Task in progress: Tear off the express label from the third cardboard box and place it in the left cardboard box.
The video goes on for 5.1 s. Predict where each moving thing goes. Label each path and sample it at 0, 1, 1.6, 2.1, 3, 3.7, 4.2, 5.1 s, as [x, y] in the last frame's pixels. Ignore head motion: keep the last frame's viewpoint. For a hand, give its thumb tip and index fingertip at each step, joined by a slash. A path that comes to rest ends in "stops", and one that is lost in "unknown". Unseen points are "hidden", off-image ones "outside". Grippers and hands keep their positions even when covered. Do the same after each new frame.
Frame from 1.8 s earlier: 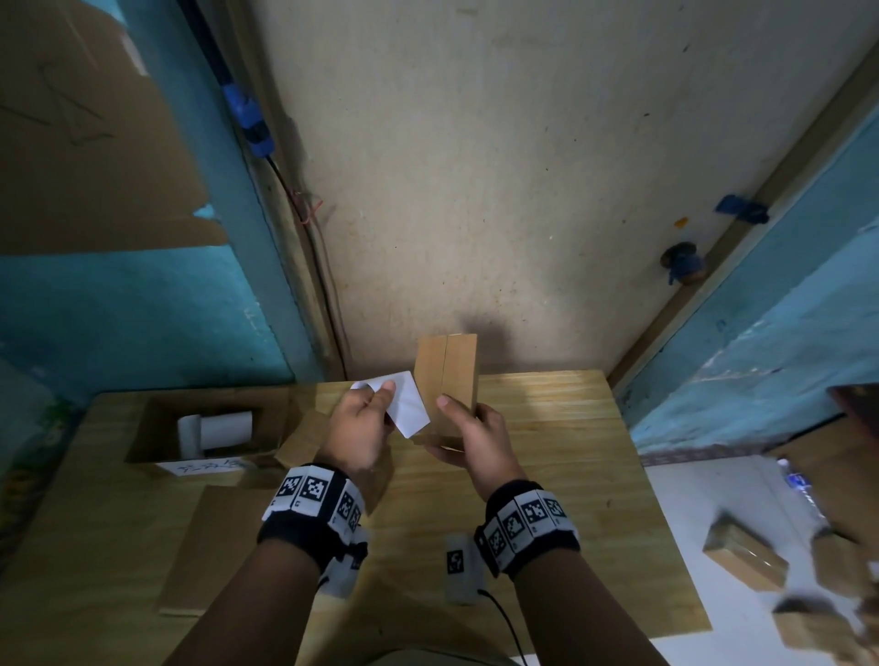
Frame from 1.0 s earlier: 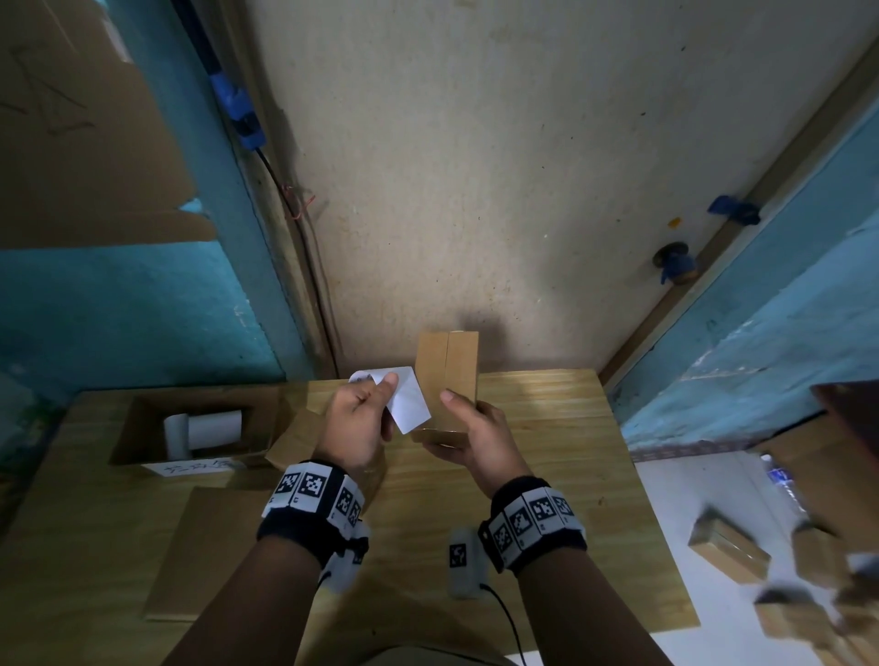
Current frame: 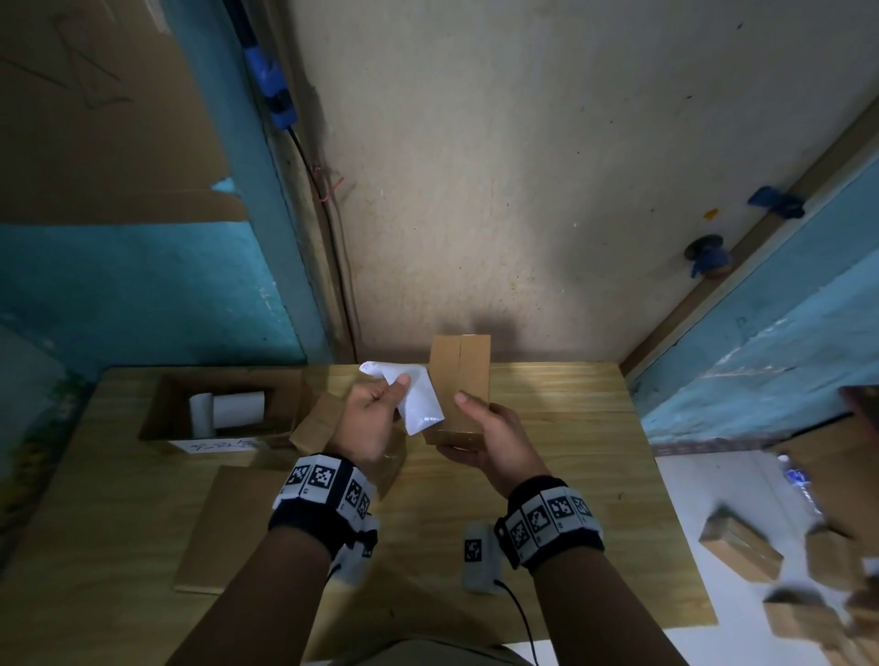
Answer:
white express label: [413, 394] [415, 388] [423, 392] [425, 391] [424, 390] [416, 387] [414, 389] [382, 379]
narrow taped cardboard box: [459, 384] [464, 379] [475, 381] [475, 377] [480, 376] [473, 376] [472, 381] [491, 391]
left hand: [404, 374]/[402, 415] [400, 362]/[414, 386] [408, 373]/[421, 390] [406, 370]/[421, 392] [407, 369]/[414, 386] [399, 368]/[408, 377] [396, 369]/[404, 374] [375, 365]/[393, 365]
right hand: [457, 394]/[451, 397] [460, 386]/[449, 385] [472, 390]/[455, 387] [473, 388]/[457, 384] [479, 387]/[462, 386] [475, 384]/[456, 384] [475, 388]/[456, 386] [495, 393]/[483, 394]

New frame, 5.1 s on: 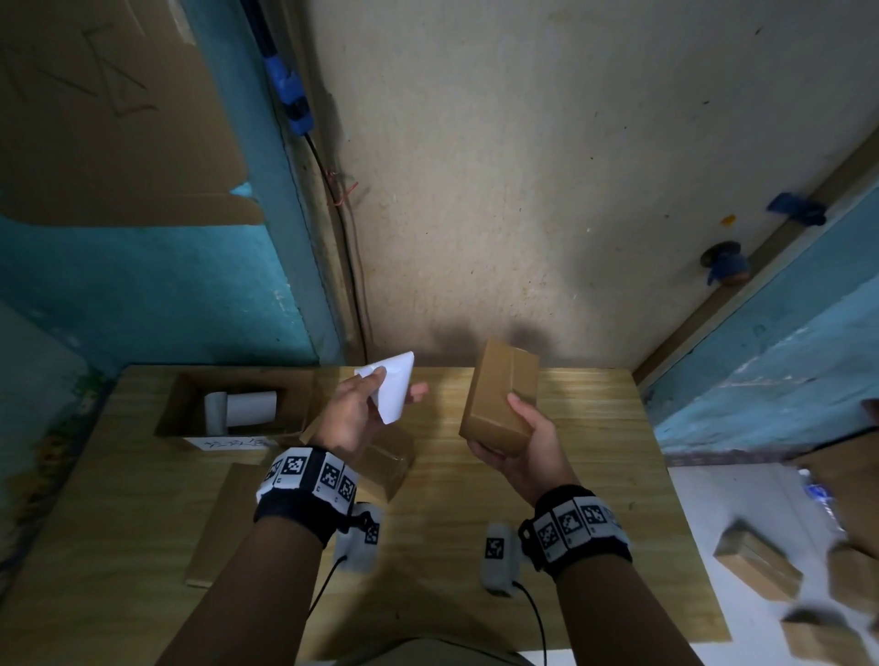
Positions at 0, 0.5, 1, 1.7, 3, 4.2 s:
white express label: [391, 382] [381, 381] [383, 382] [384, 390] [349, 422] [266, 404]
narrow taped cardboard box: [500, 395] [489, 442] [492, 456] stops
left hand: [385, 367]/[403, 368] [380, 374]/[388, 372] [384, 380]/[393, 384] [385, 382]/[394, 386] [366, 453]/[355, 375] [260, 407]/[254, 394]
right hand: [504, 398]/[492, 398] [487, 441]/[494, 453] [492, 461]/[504, 484] [508, 447]/[515, 435] [384, 396]/[368, 400] [312, 398]/[307, 360]

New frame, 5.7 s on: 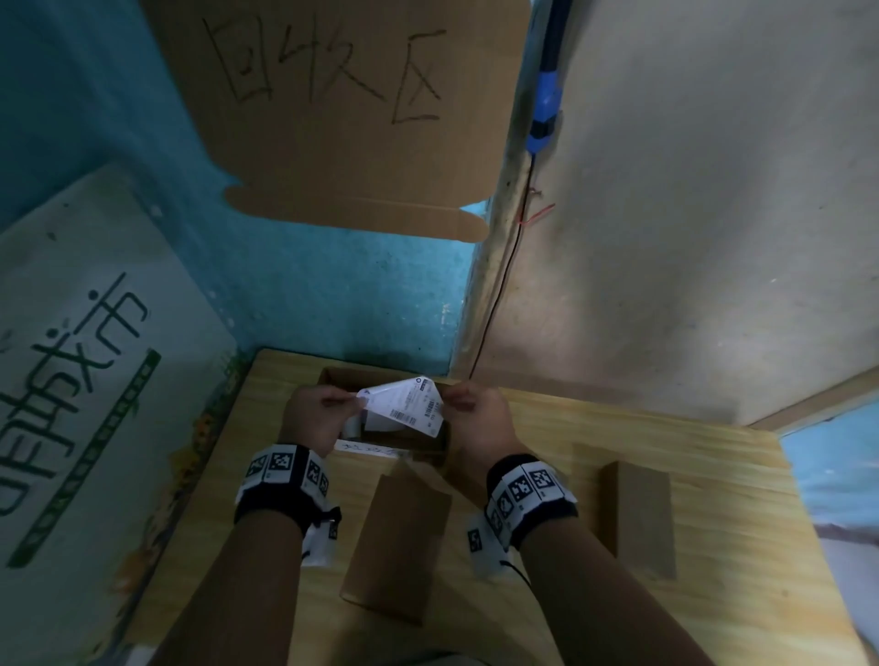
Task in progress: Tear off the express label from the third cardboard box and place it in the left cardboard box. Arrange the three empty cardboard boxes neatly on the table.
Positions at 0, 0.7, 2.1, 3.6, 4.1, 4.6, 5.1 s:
white express label: [407, 402] [376, 398] stops
plain brown cardboard box: [464, 478] [464, 478] [464, 478] [464, 478] [464, 478] [501, 477] [565, 510]
flat brown cardboard box: [398, 547] [398, 547] [398, 547] [398, 547] [402, 549] [423, 549] [476, 562]
left hand: [365, 400]/[359, 398] [339, 401]/[341, 404] [334, 423]/[325, 427] [337, 459]/[338, 470] [383, 491]/[385, 507] [461, 561]/[371, 480] [515, 564]/[421, 501]
right hand: [438, 409]/[435, 397] [440, 399]/[432, 402] [432, 436]/[430, 434] [432, 456]/[417, 440] [454, 480]/[442, 478] [508, 528]/[525, 449] [578, 532]/[618, 481]

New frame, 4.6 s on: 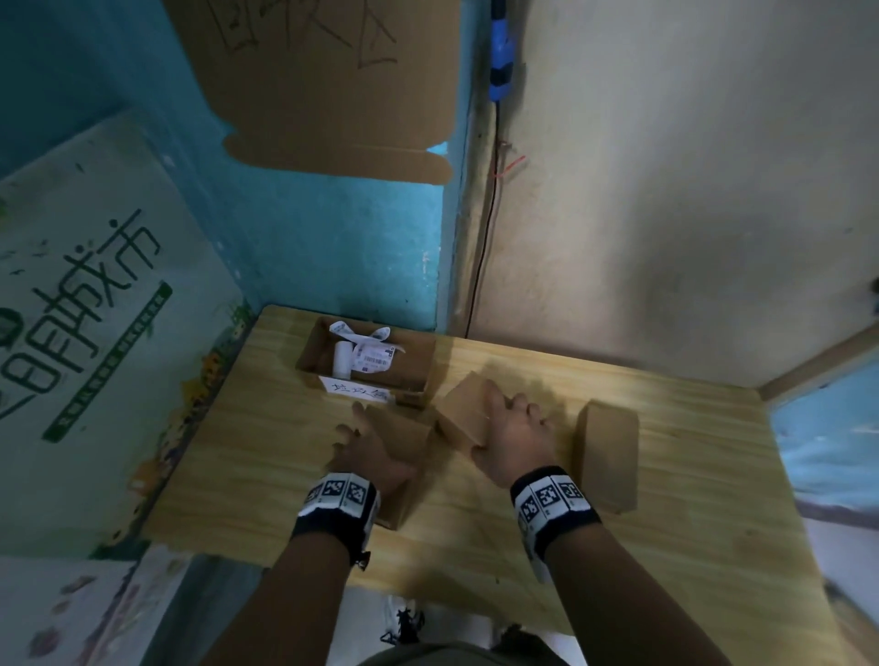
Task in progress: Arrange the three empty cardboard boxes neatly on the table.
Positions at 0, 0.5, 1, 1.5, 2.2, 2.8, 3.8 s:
narrow taped cardboard box: [608, 456] [608, 456] [644, 450] [644, 455] [638, 447] [641, 453] [639, 455]
plain brown cardboard box: [477, 416] [530, 443] [560, 462] [543, 472] [571, 451] [576, 446] [580, 444]
flat brown cardboard box: [391, 460] [435, 470] [474, 468] [485, 459] [507, 436] [511, 429] [519, 423]
left hand: [426, 473]/[351, 404] [473, 475]/[394, 422] [516, 477]/[434, 424] [518, 470]/[448, 420] [528, 463]/[474, 415] [530, 445]/[477, 414] [529, 444]/[494, 409]
right hand: [471, 448]/[491, 381] [532, 449]/[576, 411] [582, 460]/[603, 441] [578, 475]/[575, 471] [628, 472]/[649, 440] [618, 491]/[654, 445] [645, 474]/[633, 491]

